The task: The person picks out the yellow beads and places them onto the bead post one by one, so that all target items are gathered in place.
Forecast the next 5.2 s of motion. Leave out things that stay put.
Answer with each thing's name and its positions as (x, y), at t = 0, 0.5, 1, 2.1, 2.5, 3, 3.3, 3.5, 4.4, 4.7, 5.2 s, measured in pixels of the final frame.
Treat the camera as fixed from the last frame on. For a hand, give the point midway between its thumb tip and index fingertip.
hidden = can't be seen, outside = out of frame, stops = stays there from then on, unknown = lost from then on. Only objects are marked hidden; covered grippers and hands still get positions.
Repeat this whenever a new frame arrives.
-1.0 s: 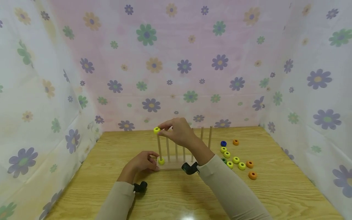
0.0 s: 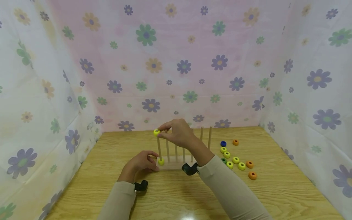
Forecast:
yellow bead: (157, 132) (157, 133) (161, 158) stops
right hand: (160, 134) (160, 135) (160, 135) (163, 130) (166, 131) (174, 131) (185, 130) (191, 131) (220, 133) (221, 136) (225, 144)

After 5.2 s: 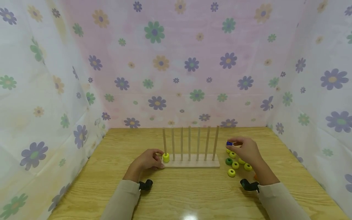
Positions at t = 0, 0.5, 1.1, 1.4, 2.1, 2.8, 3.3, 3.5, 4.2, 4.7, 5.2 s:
right hand: (231, 144) (234, 147) (234, 149) (233, 150) (233, 151) (233, 152) (233, 154) (233, 156) (233, 152) (233, 150) (233, 148)

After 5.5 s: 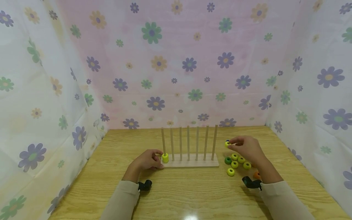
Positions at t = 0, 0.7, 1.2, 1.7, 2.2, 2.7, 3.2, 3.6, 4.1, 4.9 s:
yellow bead: (228, 144) (226, 138) (225, 132) (226, 129) (225, 125) (222, 122) (217, 121) (213, 119) (207, 118) (193, 119)
right hand: (232, 145) (230, 139) (229, 134) (230, 131) (229, 127) (227, 123) (221, 122) (217, 121) (211, 120) (197, 121)

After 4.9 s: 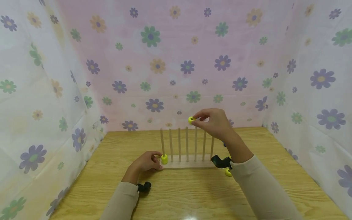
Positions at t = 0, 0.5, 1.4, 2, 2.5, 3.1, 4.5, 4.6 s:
yellow bead: (191, 120) (186, 121) (175, 124) (170, 125) (166, 126) (162, 127) stops
right hand: (195, 122) (189, 122) (179, 125) (173, 127) (169, 128) (165, 128) stops

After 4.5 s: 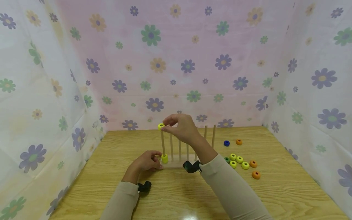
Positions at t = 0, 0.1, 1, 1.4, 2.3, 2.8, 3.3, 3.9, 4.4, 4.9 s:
yellow bead: (161, 126) (161, 127) (161, 128) (161, 129) (164, 153) stops
right hand: (165, 127) (164, 128) (164, 130) (164, 130) (165, 130) (167, 130) (173, 130) (186, 130) (200, 133) (216, 133)

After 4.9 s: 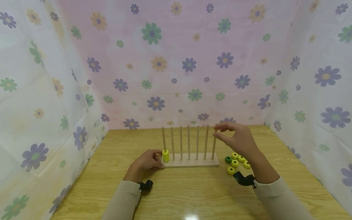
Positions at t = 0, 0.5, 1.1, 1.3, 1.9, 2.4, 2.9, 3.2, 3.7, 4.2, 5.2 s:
right hand: (218, 132) (232, 138) (243, 145) (247, 146) (253, 156) (252, 162) (251, 162) (251, 162) (250, 161) stops

